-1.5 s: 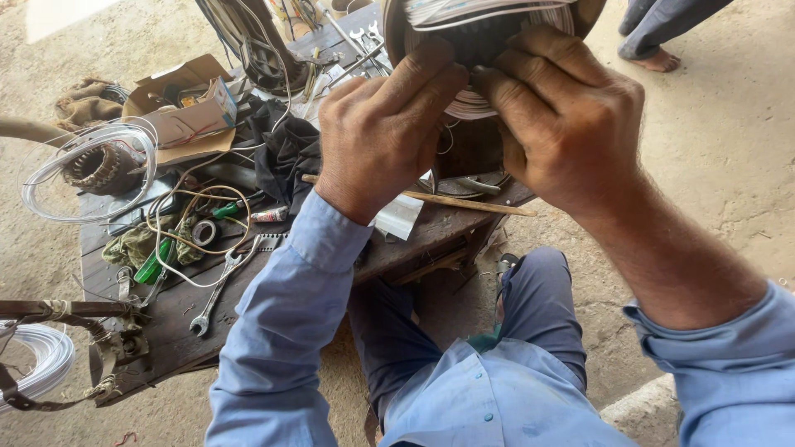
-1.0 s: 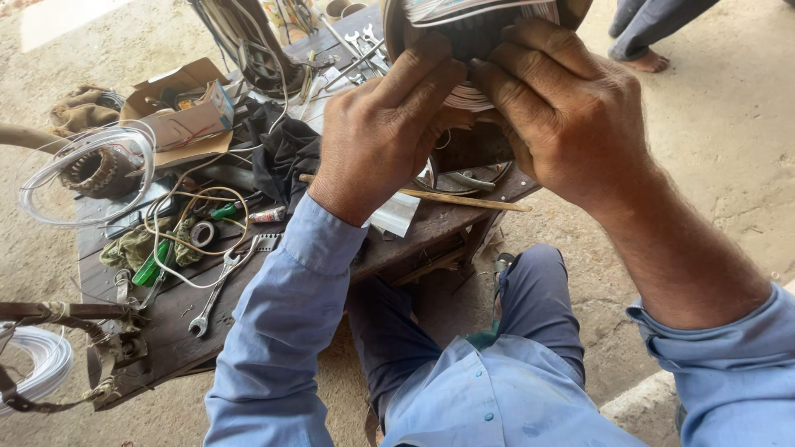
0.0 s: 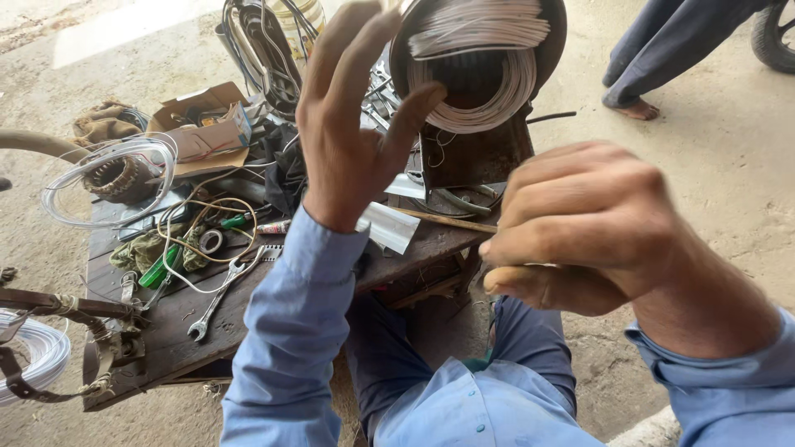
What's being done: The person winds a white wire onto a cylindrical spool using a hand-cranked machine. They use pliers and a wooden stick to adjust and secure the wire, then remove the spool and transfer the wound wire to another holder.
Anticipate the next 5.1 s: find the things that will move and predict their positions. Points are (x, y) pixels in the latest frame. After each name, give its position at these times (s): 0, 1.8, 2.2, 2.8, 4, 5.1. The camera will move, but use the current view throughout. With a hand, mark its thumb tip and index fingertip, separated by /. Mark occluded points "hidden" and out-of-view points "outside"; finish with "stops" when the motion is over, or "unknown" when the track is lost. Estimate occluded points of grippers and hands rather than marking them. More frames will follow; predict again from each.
cylindrical motor stator with white wire windings: (477, 56) (477, 66) (471, 68) (441, 69) (393, 28) (460, 17)
dark metal swivel cradle stand: (476, 151) (476, 151) (476, 151) (476, 151) (461, 88) (544, 121)
left hand: (436, 90)/(387, 21) (442, 17)/outside (458, 72)/(421, 10) (410, 157)/(352, 101) (308, 88)/(301, 85) (450, 15)/outside
right hand: (504, 260)/(509, 246) (514, 27)/outside (546, 77)/(576, 54) (558, 112)/(563, 109) (537, 71)/(520, 59) (337, 197)/(343, 151)

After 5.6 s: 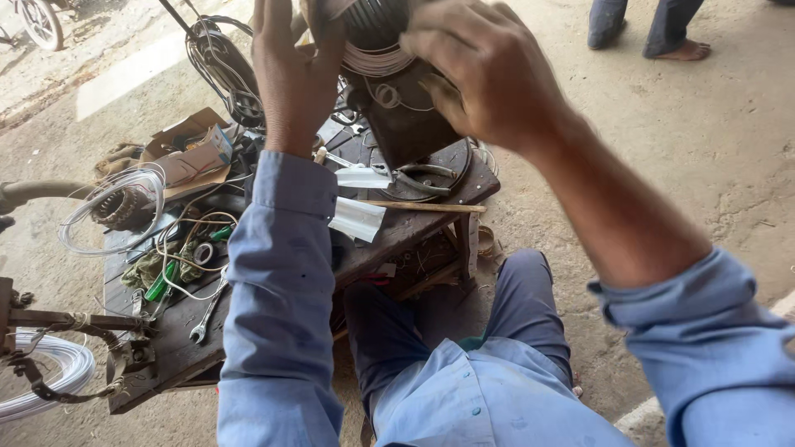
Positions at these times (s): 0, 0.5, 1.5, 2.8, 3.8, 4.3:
cylindrical motor stator with white wire windings: (366, 25) (361, 26) (361, 39) (385, 37) (388, 9) (367, 5)
dark metal swivel cradle stand: (410, 124) (410, 124) (410, 124) (410, 124) (447, 106) (377, 82)
left hand: (340, 18)/outside (388, 80)/(379, 55) (389, 84)/(389, 68) (444, 192)/(395, 92) (485, 141)/(443, 104) (535, 129)/(500, 127)
right hand: (414, 84)/(404, 57) (416, 69)/(407, 51) (412, 78)/(410, 59) (421, 99)/(421, 80) (454, 58)/(477, 20) (476, 49)/(495, 25)

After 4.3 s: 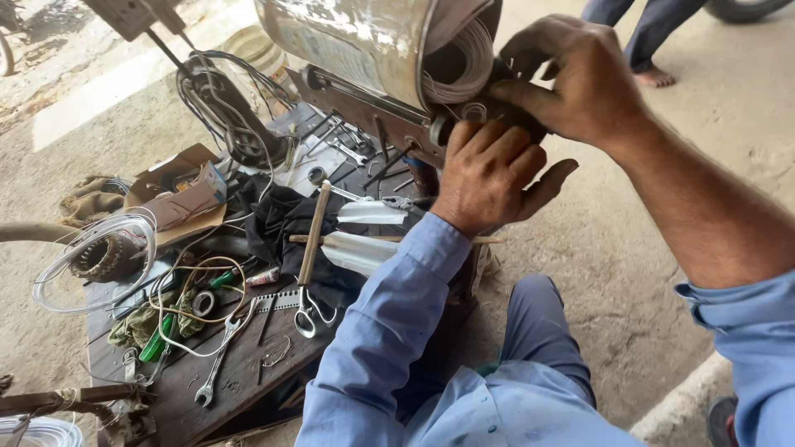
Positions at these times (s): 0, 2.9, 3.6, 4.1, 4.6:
cylindrical motor stator with white wire windings: (385, 43) (384, 79) (354, 104) (342, 107) (360, 97)
dark metal swivel cradle stand: (404, 124) (485, 151) (487, 160) (497, 147) (485, 91)
left hand: (570, 167)/(531, 164) (311, 26)/(304, 25) (266, 9)/(263, 18) (215, 70)/(221, 67) (239, 51)/(259, 65)
right hand: (496, 84)/(514, 60) (503, 75)/(517, 60) (493, 115)/(496, 103) (484, 93)/(485, 97) (463, 97)/(476, 46)

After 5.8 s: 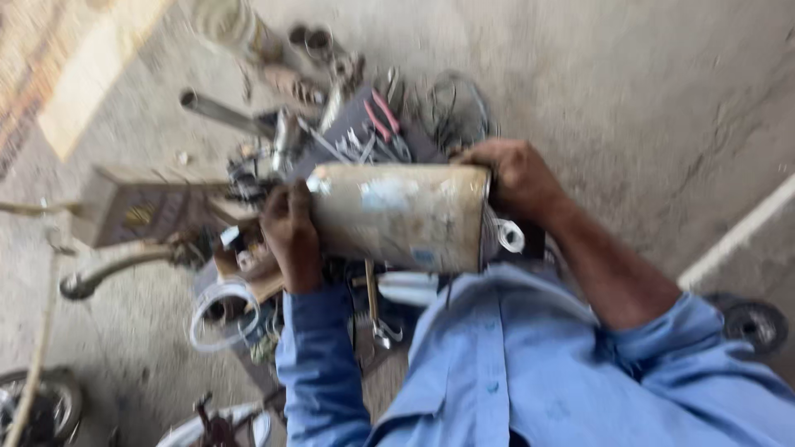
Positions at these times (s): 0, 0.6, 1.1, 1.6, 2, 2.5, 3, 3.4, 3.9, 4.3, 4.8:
cylindrical motor stator with white wire windings: (395, 216) (390, 214) (411, 214) (433, 222) (437, 221) (434, 226) (443, 243) (427, 217) (445, 239) (441, 215) (402, 208)
dark metal swivel cradle stand: (515, 242) (511, 235) (508, 239) (517, 163) (523, 159) (527, 176) (531, 193) (535, 207) (530, 203) (527, 199) (524, 195)
left hand: (298, 182)/(310, 190) (285, 198)/(301, 227) (340, 226)/(318, 195) (373, 213)/(362, 195) (376, 212)/(363, 201) (374, 213)/(368, 207) (383, 227)/(372, 222) (364, 207)/(355, 197) (380, 222)/(364, 216) (374, 199)/(364, 195) (293, 283)/(313, 254)
right hand: (463, 180)/(456, 167) (493, 187)/(514, 176) (504, 178)/(517, 176) (517, 194)/(529, 181) (524, 191)/(533, 181) (459, 161)/(467, 150) (472, 181)/(481, 171) (461, 156)/(467, 150) (474, 180)/(484, 168) (463, 152)/(474, 139) (535, 165)/(546, 148)

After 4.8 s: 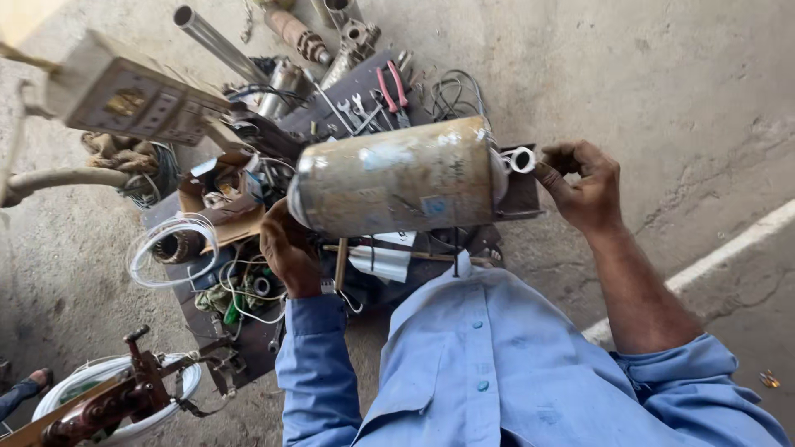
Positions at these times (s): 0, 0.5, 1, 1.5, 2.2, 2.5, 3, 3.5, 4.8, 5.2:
cylindrical motor stator with white wire windings: (395, 178) (370, 178) (363, 181) (377, 185) (378, 185) (377, 184) (384, 185) (411, 194) (419, 187) (441, 196)
dark metal swivel cradle stand: (515, 192) (511, 166) (511, 166) (511, 166) (511, 187) (504, 193) (512, 192) (511, 214) (492, 229) (493, 227)
left hand: (265, 227)/(291, 204) (264, 223)/(281, 192) (261, 157)/(288, 177) (293, 223)/(314, 229) (271, 146)/(274, 200) (267, 151)/(277, 196) (299, 173)/(287, 146) (350, 166)/(349, 148) (353, 160)/(352, 142) (374, 172)/(368, 163)
right hand: (532, 166)/(545, 153) (488, 219)/(492, 180) (489, 227)/(501, 204) (488, 237)/(490, 196) (512, 160)/(514, 152) (492, 159)/(497, 134) (467, 154)/(477, 118) (455, 142)/(466, 125) (466, 159)/(487, 139) (475, 180)/(491, 131)

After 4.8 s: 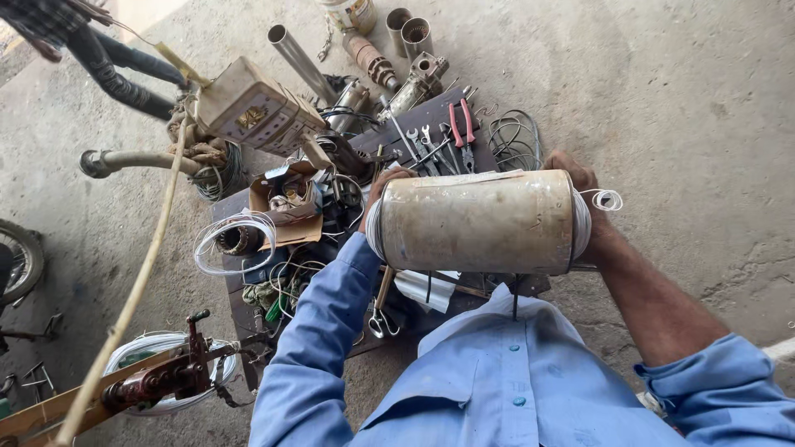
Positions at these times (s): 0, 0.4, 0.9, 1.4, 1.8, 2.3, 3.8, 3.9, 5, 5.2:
cylindrical motor stator with white wire windings: (477, 222) (500, 235) (503, 248) (479, 218) (460, 204) (449, 195) (455, 198) (455, 202) (473, 214) (475, 215)
dark metal swivel cradle stand: (547, 276) (548, 274) (549, 272) (551, 270) (567, 247) (550, 270) (573, 286) (573, 286) (573, 286) (579, 281)
left hand: (416, 186)/(418, 169) (436, 201)/(431, 192) (439, 220)/(431, 210) (419, 182)/(420, 165) (338, 217)/(338, 212) (426, 283)/(394, 265) (561, 266)/(536, 232) (568, 266)/(536, 232) (469, 308)/(444, 294) (431, 317)/(416, 304)
right hand: (530, 203)/(554, 188) (537, 225)/(562, 181) (538, 234)/(563, 197) (527, 209)/(541, 180) (535, 160)/(540, 168) (532, 212)/(546, 195) (540, 249)/(540, 217) (539, 249)/(543, 213) (571, 255)/(594, 206) (569, 270)/(593, 228)

